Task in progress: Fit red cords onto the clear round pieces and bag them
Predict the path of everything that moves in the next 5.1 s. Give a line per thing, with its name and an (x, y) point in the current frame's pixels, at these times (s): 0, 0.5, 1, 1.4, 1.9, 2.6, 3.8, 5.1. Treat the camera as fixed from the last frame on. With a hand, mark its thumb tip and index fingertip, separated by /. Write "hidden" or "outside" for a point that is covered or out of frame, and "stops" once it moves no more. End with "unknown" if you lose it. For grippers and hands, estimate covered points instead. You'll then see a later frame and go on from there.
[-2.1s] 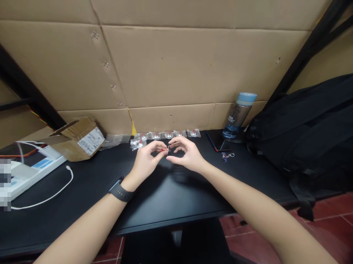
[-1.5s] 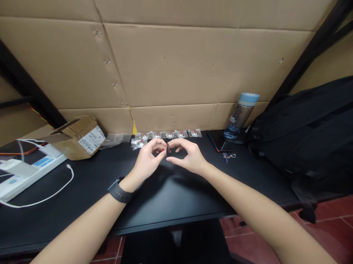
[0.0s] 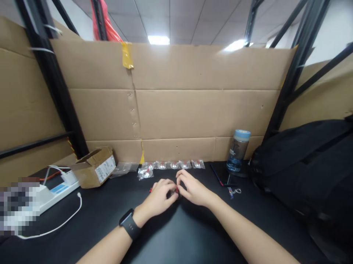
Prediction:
clear round piece: hidden (195, 182) (196, 181) (196, 182) (196, 178) (177, 183) (177, 182) (173, 180)
left hand: (178, 194)/(178, 195) (163, 194)/(166, 187) (158, 192)/(160, 193) (162, 188)/(162, 189) (169, 186)/(171, 183) (174, 183)/(174, 184) (176, 183)/(175, 183) (171, 181)/(172, 182)
right hand: (180, 188)/(180, 188) (193, 184)/(189, 177) (200, 186)/(194, 181) (198, 187)/(194, 181) (197, 185)/(194, 179) (178, 189)/(174, 177) (175, 188)/(178, 184) (174, 183)/(175, 183)

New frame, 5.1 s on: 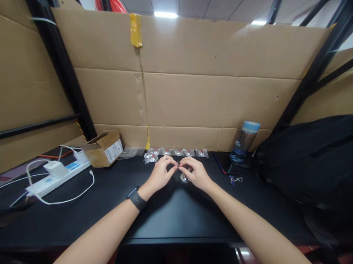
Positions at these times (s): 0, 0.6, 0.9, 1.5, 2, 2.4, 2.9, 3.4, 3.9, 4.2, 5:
clear round piece: (185, 178) (185, 178) (184, 178) (184, 165) (180, 167) (179, 168) (183, 165) (196, 158) (198, 163) (196, 172) (190, 177)
clear round piece: (179, 166) (176, 177) (176, 175) (175, 162) (179, 166) (179, 168) (182, 165) (194, 158) (196, 163) (194, 172) (189, 177)
red cord: hidden hidden (187, 175) (187, 165) (183, 167) hidden hidden hidden hidden hidden hidden
red cord: (177, 166) (177, 172) (174, 172) (172, 162) (176, 166) (176, 167) (179, 165) (191, 158) (194, 164) (194, 170) (190, 175)
small clear plastic bag: hidden hidden hidden hidden hidden hidden (136, 152) (187, 172) (191, 177) (187, 177) (182, 176)
left hand: (177, 166)/(177, 167) (178, 172)/(179, 172) (176, 172)/(178, 174) (173, 162)/(173, 162) (176, 166)/(176, 163) (172, 162)/(171, 159) (135, 153)/(136, 153) (186, 181)/(191, 170) (188, 189)/(193, 183) (185, 190)/(189, 181) (179, 201)/(189, 189)
right hand: (180, 168)/(180, 168) (183, 171)/(182, 167) (188, 177)/(188, 177) (188, 164)/(189, 166) (182, 167)/(182, 162) (182, 165)/(179, 160) (183, 166)/(182, 159) (193, 161)/(193, 152) (196, 171)/(193, 163) (196, 182)/(192, 174) (191, 186)/(190, 175)

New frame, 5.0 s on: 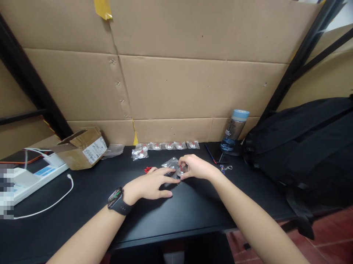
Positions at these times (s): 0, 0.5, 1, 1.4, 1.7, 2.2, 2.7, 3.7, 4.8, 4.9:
clear round piece: (181, 169) (175, 168) (172, 164) (172, 164) (173, 164) (172, 167) (173, 162) (155, 154) stops
clear round piece: (180, 169) (174, 168) (171, 164) (171, 164) (173, 164) (171, 167) (172, 162) (154, 154) stops
red cord: (181, 168) (173, 166) hidden hidden hidden hidden (173, 162) hidden hidden hidden
small clear plastic bag: (173, 169) (173, 171) (172, 169) (172, 164) (173, 162) (171, 166) (171, 162) (154, 154) stops
left hand: (170, 195)/(181, 183) (168, 193)/(179, 183) (164, 171)/(170, 165) (167, 170)/(170, 162) (167, 167)/(169, 156) (165, 167)/(166, 167) (166, 164)/(167, 164) (120, 156)/(121, 147) (112, 154)/(115, 150) (111, 153)/(114, 150)
right hand: (183, 179)/(180, 168) (177, 169)/(175, 160) (179, 167)/(174, 164) (177, 165)/(176, 167) (180, 167)/(176, 155) (178, 170)/(173, 166) (176, 161)/(174, 162) (190, 164)/(186, 159) stops

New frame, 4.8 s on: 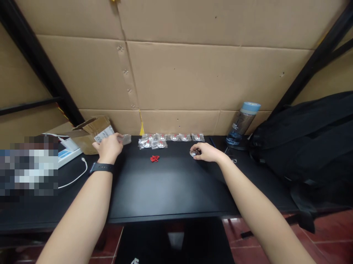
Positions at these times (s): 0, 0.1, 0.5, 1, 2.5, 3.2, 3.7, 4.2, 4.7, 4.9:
clear round piece: (195, 153) (195, 153) (195, 153) (195, 153) (194, 150) (185, 147) (175, 149) stops
red cord: hidden hidden hidden hidden (157, 158) (164, 152) (172, 148) (172, 148) (174, 148) (175, 149)
small clear plastic bag: (124, 139) (124, 139) (124, 137) (123, 136) (171, 144) stops
left hand: (120, 143)/(123, 140) (119, 142)/(122, 139) (121, 139)/(123, 136) (122, 135)/(121, 137) (157, 157)/(157, 158) (164, 151)/(163, 152) (172, 151)/(171, 151) (171, 149)/(169, 149) (171, 147)/(172, 148) (172, 149)/(173, 149)
right hand: (195, 158)/(192, 153) (195, 158)/(192, 153) (194, 158)/(191, 154) (194, 158)/(191, 154) (194, 155)/(191, 150) (187, 154)/(184, 147) (177, 157)/(177, 145) (178, 154)/(180, 143) (178, 158)/(183, 145) (177, 158)/(182, 146)

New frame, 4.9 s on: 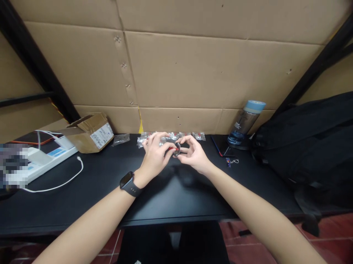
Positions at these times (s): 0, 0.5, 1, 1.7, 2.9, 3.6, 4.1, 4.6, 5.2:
clear round piece: (178, 148) (176, 149) (176, 148) (177, 156) (181, 161) (176, 161) stops
clear round piece: hidden hidden hidden hidden hidden (195, 152) (197, 151) (188, 148) (175, 148)
red cord: (176, 148) (174, 150) (172, 149) (180, 156) (180, 157) (176, 157) stops
red cord: hidden hidden hidden hidden hidden hidden (156, 156) (165, 149) (172, 148)
left hand: (173, 148)/(174, 148) (171, 150)/(173, 149) (171, 150)/(173, 150) (171, 148)/(173, 147) (180, 163)/(181, 161) (148, 157)/(152, 153) (157, 159)/(156, 159) (165, 149)/(164, 150) (172, 147)/(172, 148)
right hand: (178, 158)/(184, 145) (177, 158)/(182, 146) (176, 157)/(181, 147) (182, 156)/(183, 158) (183, 156)/(183, 158) (197, 158)/(192, 150) (197, 157)/(194, 153) (191, 155)/(186, 147) (176, 156)/(177, 145)

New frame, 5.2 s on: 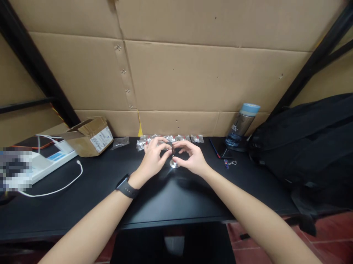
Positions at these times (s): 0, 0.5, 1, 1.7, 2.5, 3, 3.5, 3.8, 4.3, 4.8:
clear round piece: (174, 164) (174, 164) (174, 164) (174, 164) (174, 164) (177, 164) (178, 161) (176, 157) (163, 144) (170, 149)
clear round piece: (173, 150) (173, 151) (174, 153) (181, 162) (186, 167) (188, 167) (184, 153) (182, 145) (183, 149) (174, 149)
red cord: (174, 159) (174, 159) (174, 159) (174, 159) (174, 159) (175, 160) (175, 159) (170, 153) (160, 142) hidden
red cord: (171, 150) (171, 151) (174, 154) (182, 159) (187, 162) (189, 162) (186, 152) (185, 145) (186, 146) (178, 148)
left hand: (170, 150)/(171, 151) (169, 152)/(170, 152) (171, 152)/(172, 152) (170, 156)/(171, 153) (169, 153)/(173, 150) (173, 160)/(174, 161) (174, 160)/(173, 161) (171, 155)/(172, 156) (159, 143)/(159, 143) (171, 148)/(172, 150)
right hand: (175, 158)/(175, 148) (173, 159)/(175, 149) (176, 154)/(175, 157) (184, 158)/(186, 160) (190, 163)/(190, 163) (191, 166)/(190, 166) (189, 152)/(189, 154) (188, 147)/(187, 149) (188, 147)/(188, 149) (180, 148)/(179, 149)

